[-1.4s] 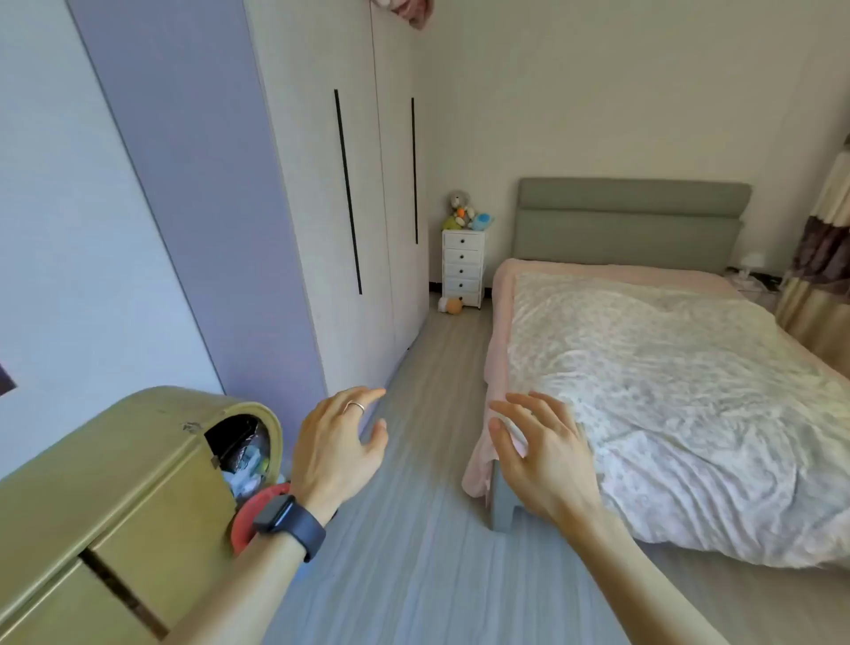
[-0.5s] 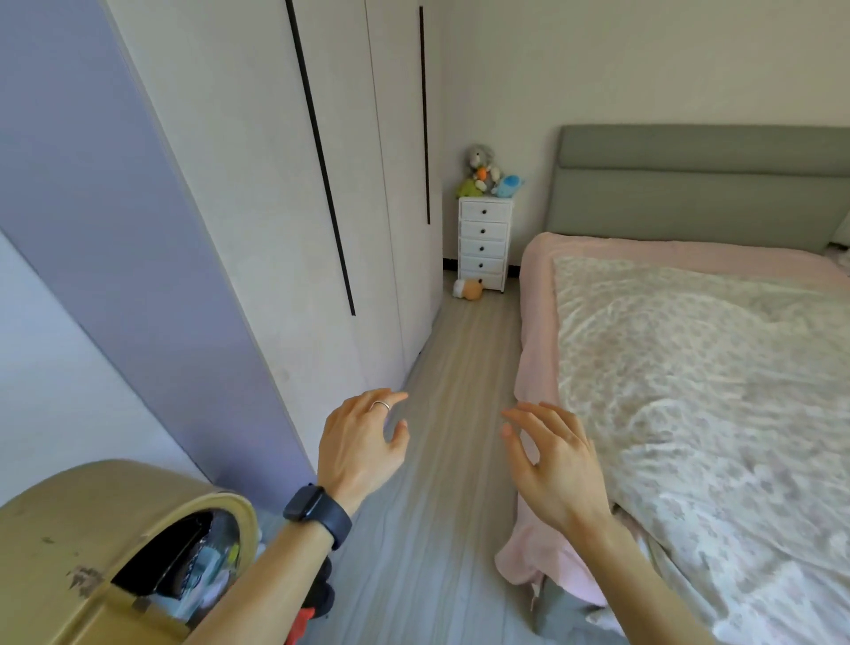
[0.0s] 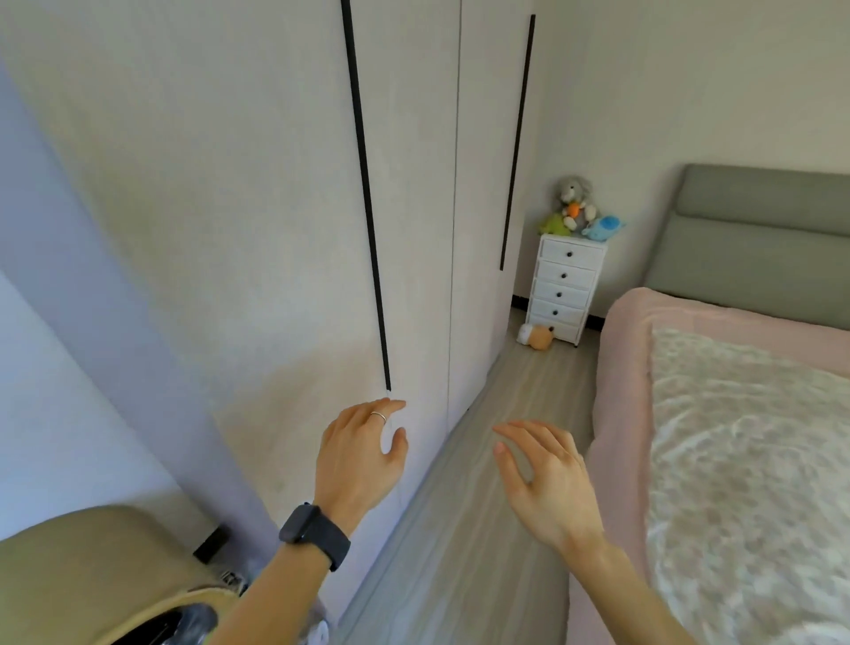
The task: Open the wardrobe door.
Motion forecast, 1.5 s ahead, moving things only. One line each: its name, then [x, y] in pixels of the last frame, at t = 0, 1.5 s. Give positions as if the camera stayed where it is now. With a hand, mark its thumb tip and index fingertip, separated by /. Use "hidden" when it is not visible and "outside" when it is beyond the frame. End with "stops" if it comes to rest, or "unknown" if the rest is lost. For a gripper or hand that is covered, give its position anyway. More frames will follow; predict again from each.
wardrobe door with long black handle: [239, 253] [160, 169]
left hand: [398, 430]/[401, 402] [366, 178]/[366, 180]
right hand: [502, 451]/[497, 432] [374, 167]/[370, 132]

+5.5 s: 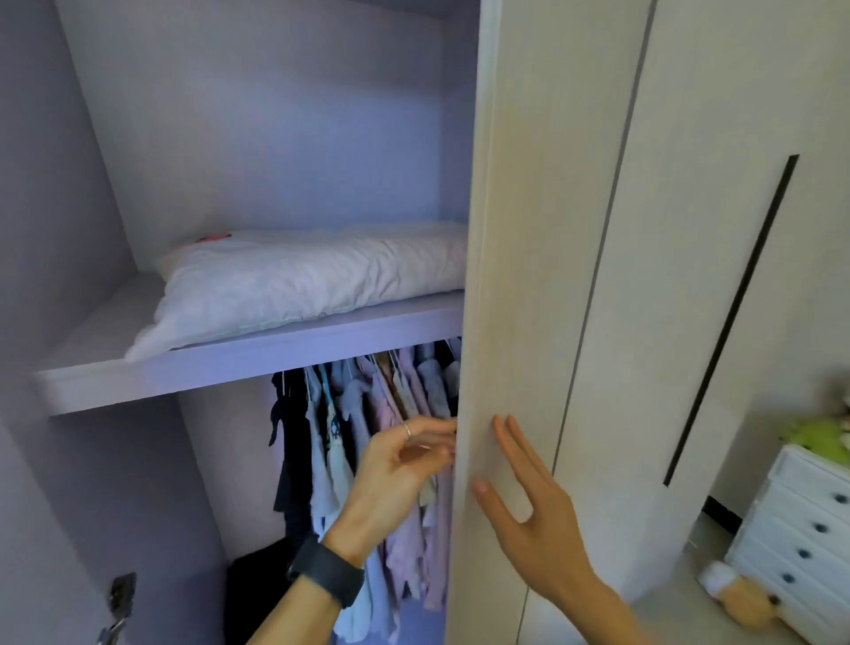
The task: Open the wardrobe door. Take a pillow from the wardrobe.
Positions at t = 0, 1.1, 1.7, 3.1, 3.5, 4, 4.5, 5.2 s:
plain wardrobe door without handle: [529, 319] [701, 384] [725, 421] hidden hidden hidden hidden hidden
pale pink pillow with strawberry patch: [319, 279] [319, 279] [319, 279] [382, 247] [388, 283] [365, 350] [380, 353] [399, 419]
left hand: [443, 450]/[461, 428] [740, 566]/[780, 477] [544, 522]/[548, 481] [318, 299]/[331, 256] [256, 336]/[268, 280] [266, 335]/[177, 334] [290, 276]/[207, 268] [312, 389]/[227, 373]
right hand: [476, 482]/[497, 420] [829, 544]/outside [581, 610]/[588, 572] [451, 286]/[432, 250] [419, 387]/[405, 334] [323, 494]/[330, 444] [388, 261]/[418, 235] [414, 357]/[441, 313]

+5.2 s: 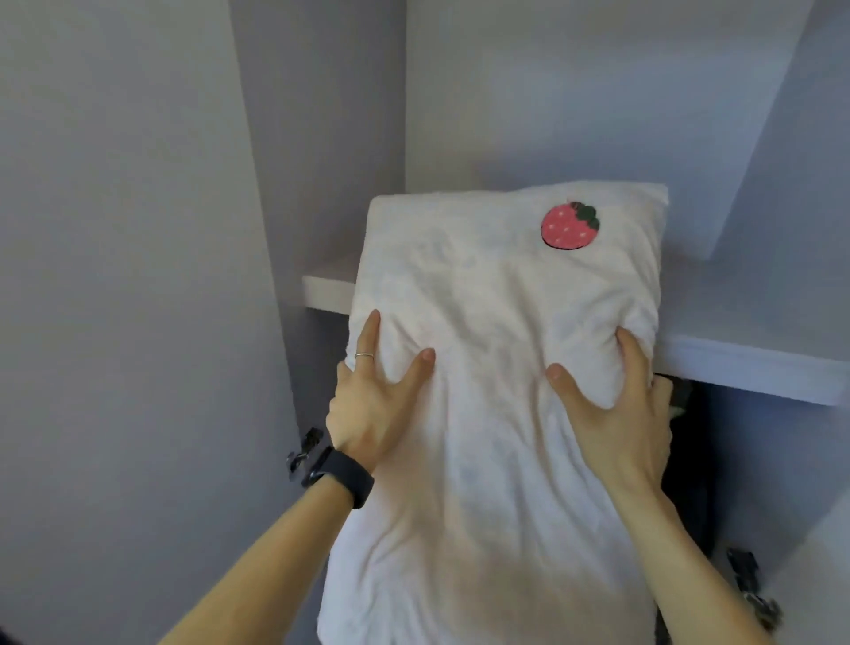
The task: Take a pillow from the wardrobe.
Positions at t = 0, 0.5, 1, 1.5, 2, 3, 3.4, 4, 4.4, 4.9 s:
pale pink pillow with strawberry patch: [494, 419] outside outside outside outside hidden hidden hidden hidden hidden
left hand: [430, 351]/[375, 310] outside outside outside unknown
right hand: [554, 366]/[621, 331] outside/[447, 604] outside outside outside unknown

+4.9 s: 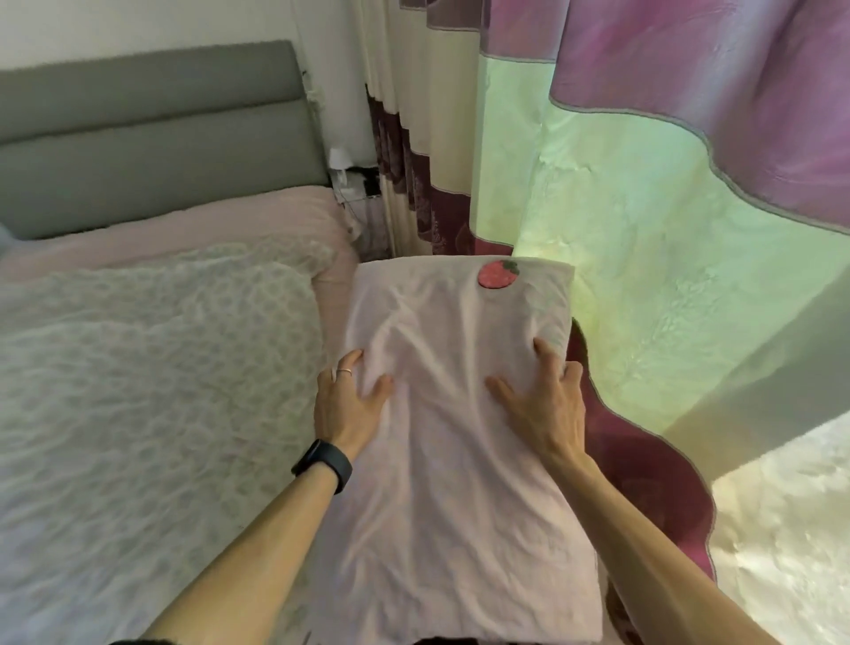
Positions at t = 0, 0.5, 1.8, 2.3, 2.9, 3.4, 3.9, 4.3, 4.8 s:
pale pink pillow with strawberry patch: [454, 439] [439, 355] [333, 154] [298, 141] [264, 139] [253, 162] [257, 186] [263, 196] [263, 196]
left hand: [390, 373]/[362, 352] [365, 309]/[335, 300] [289, 142]/[271, 146] [258, 133]/[243, 139] [231, 144]/[220, 154] [231, 174]/[224, 183] [252, 189]/[236, 195] [261, 199]/[244, 203] [300, 195]/[273, 197]
right hand: [489, 380]/[535, 342] [457, 295]/[487, 260] [334, 126]/[346, 113] [294, 119]/[301, 109] [252, 127]/[247, 121] [233, 156]/[224, 153] [254, 179]/[245, 182] [261, 190]/[253, 189] [292, 187]/[285, 186]

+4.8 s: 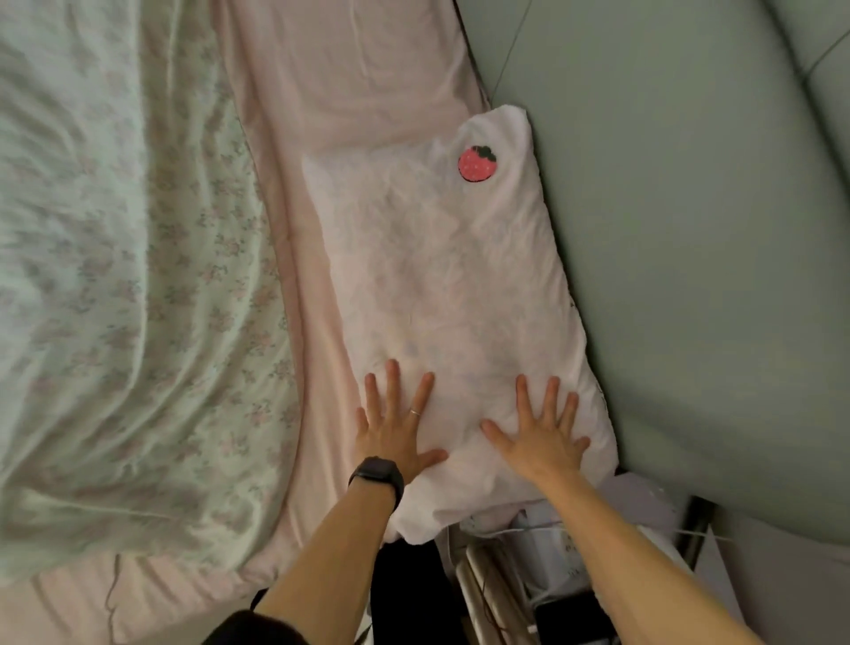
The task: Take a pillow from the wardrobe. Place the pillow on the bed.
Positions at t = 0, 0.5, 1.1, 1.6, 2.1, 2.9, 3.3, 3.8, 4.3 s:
left hand: [444, 451]/[424, 374] [5, 533]/[23, 487] unknown
right hand: [484, 420]/[523, 379] [94, 499]/[127, 455] unknown

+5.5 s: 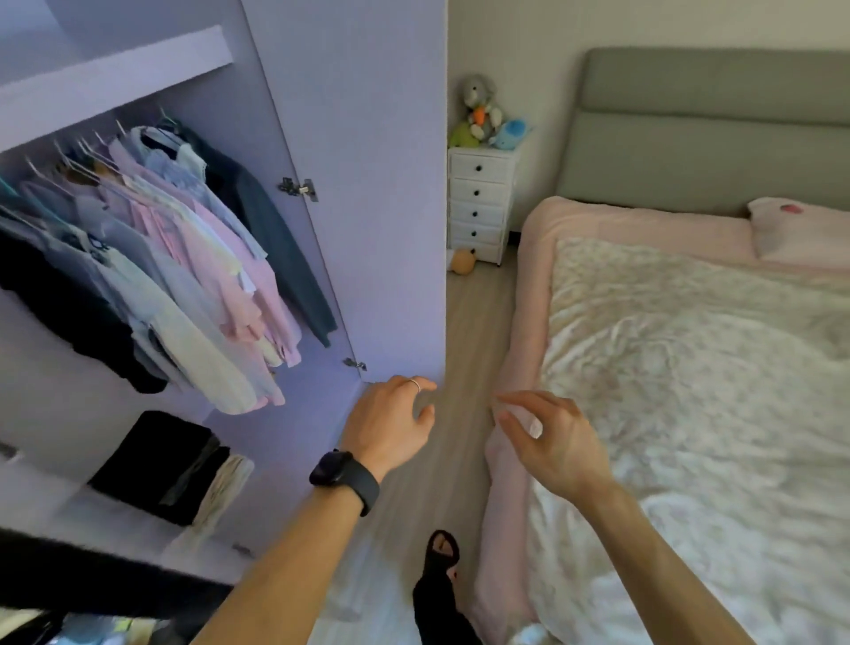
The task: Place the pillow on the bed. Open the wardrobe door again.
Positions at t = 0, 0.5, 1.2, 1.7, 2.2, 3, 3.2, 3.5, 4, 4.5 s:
wardrobe door with long black handle: hidden hidden [397, 15] [397, 15] [397, 15] outside outside outside outside [351, 4]
left hand: [429, 401]/[433, 380] [501, 227]/[505, 219] [537, 108]/[542, 104] [457, 64]/[454, 58] outside outside outside outside outside outside
right hand: [503, 416]/[497, 397] [539, 238]/[537, 232] [580, 114]/[580, 112] [516, 79]/[513, 76] [401, 28]/[392, 19] [356, 10]/outside [358, 6]/outside [363, 2]/outside [444, 24]/[424, 4] [466, 70]/[433, 32]

